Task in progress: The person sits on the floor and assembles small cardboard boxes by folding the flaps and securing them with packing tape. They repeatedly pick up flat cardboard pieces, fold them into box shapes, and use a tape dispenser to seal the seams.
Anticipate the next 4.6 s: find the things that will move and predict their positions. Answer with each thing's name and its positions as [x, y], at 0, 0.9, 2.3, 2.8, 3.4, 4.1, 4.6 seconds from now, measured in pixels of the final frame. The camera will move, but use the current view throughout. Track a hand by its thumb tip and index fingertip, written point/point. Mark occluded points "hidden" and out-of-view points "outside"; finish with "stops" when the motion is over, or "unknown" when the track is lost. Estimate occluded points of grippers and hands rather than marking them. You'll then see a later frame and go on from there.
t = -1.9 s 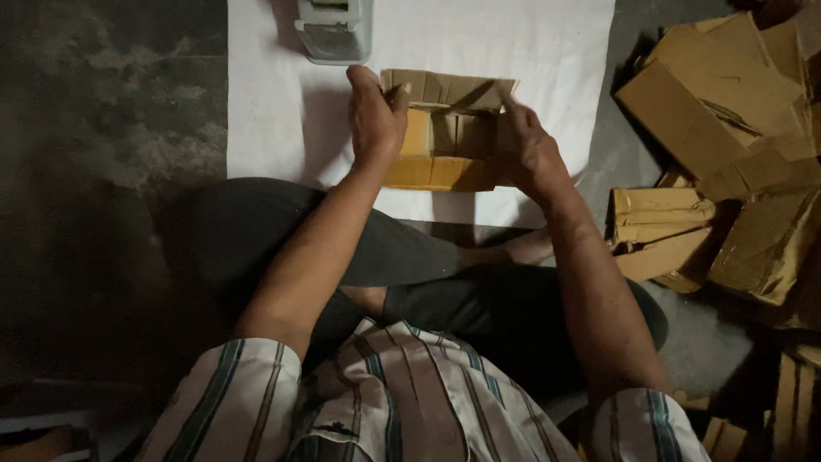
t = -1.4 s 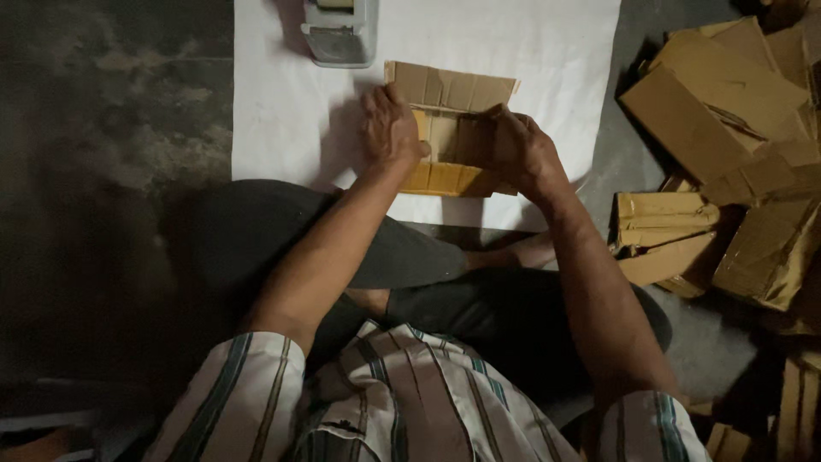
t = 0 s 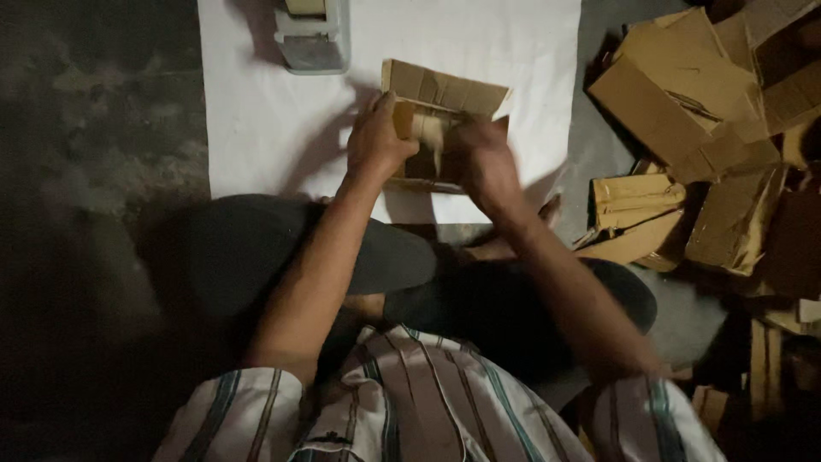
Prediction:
small brown cardboard box: [443, 128] [449, 124] [449, 142] [482, 162] [443, 152] [440, 139] [424, 135]
crumpled shiny tape scrap: [434, 139] hidden [483, 168] stops
left hand: [417, 143]/[390, 87] [421, 157]/[388, 85] [420, 145]/[409, 98] [461, 196]/[440, 147] [445, 144]/[413, 127] [444, 156]/[417, 107] [445, 143]/[440, 147]
right hand: [461, 154]/[457, 139] [506, 132]/[516, 137] [489, 122]/[508, 104] [463, 152]/[459, 145] [420, 176]/[415, 160] [469, 148]/[477, 133] [455, 156]/[450, 146]

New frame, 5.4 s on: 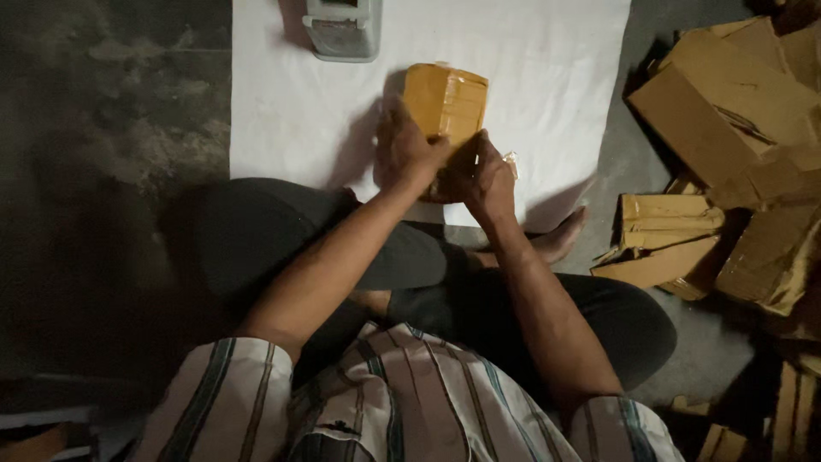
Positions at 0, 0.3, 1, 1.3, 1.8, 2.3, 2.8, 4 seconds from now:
small brown cardboard box: [443, 128] [443, 127] [455, 127] [462, 142] [473, 119] [471, 118] [473, 122] [477, 99]
gray tape dispenser: [344, 26] [344, 26] [344, 26] [344, 26] [344, 26] [344, 26] [344, 26] outside
left hand: [447, 140]/[388, 90] [460, 152]/[407, 87] [445, 194]/[476, 97] [443, 199]/[476, 128] [438, 125]/[407, 71] [448, 133]/[431, 65] [452, 178]/[470, 74] [460, 122]/[455, 49]
right hand: [460, 162]/[485, 128] [457, 164]/[476, 134] [521, 148]/[549, 94] [476, 174]/[484, 94] [492, 141]/[547, 95] [467, 174]/[526, 89] [472, 177]/[514, 81] [362, 25]/outside

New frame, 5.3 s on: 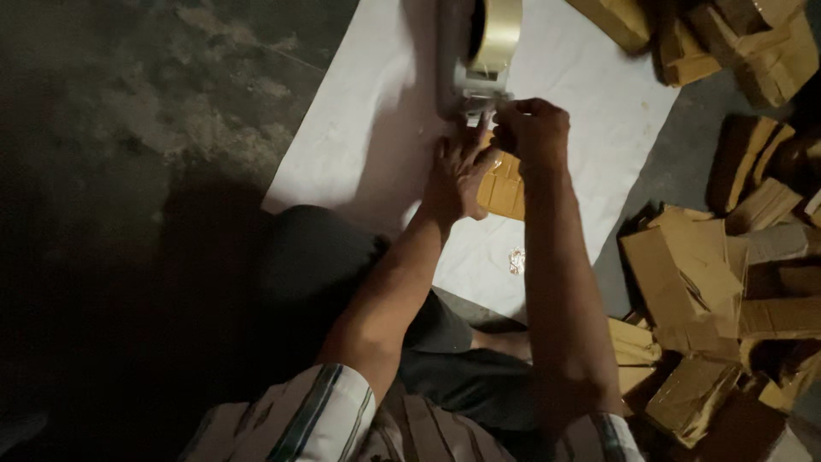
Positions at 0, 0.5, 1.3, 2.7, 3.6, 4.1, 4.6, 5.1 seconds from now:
small brown cardboard box: [503, 180] [504, 181] [502, 184] [505, 196] [499, 198] [511, 202] stops
strip of clear packing tape: [494, 103] [489, 114] [525, 184] [505, 202] [500, 188] [523, 205] [525, 212] [524, 216]
left hand: [479, 213]/[496, 143] [472, 210]/[491, 155] [462, 203]/[502, 151] [470, 228]/[504, 162] [500, 189]/[492, 185] [520, 183]/[517, 177] [520, 203]/[513, 201] [525, 206]/[521, 200]
right hand: [498, 104]/[503, 109] [489, 118]/[486, 120] [535, 171]/[553, 157] [520, 203]/[529, 186] [515, 197]/[535, 183] [554, 218]/[539, 218] [536, 221]/[534, 228] [524, 229]/[516, 240]

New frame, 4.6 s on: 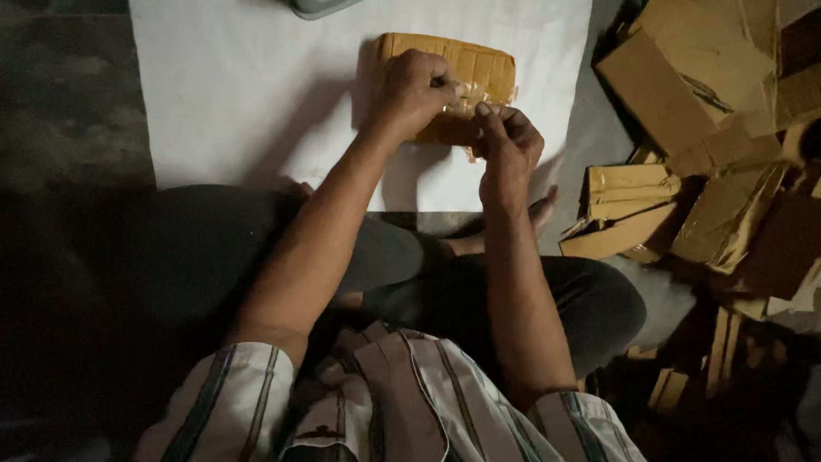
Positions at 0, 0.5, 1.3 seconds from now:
left hand: [461, 88]/[452, 90] [468, 90]/[460, 85] [460, 76]/[454, 65]
right hand: [482, 106]/[484, 115] [473, 121]/[470, 137] [454, 115]/[481, 116]

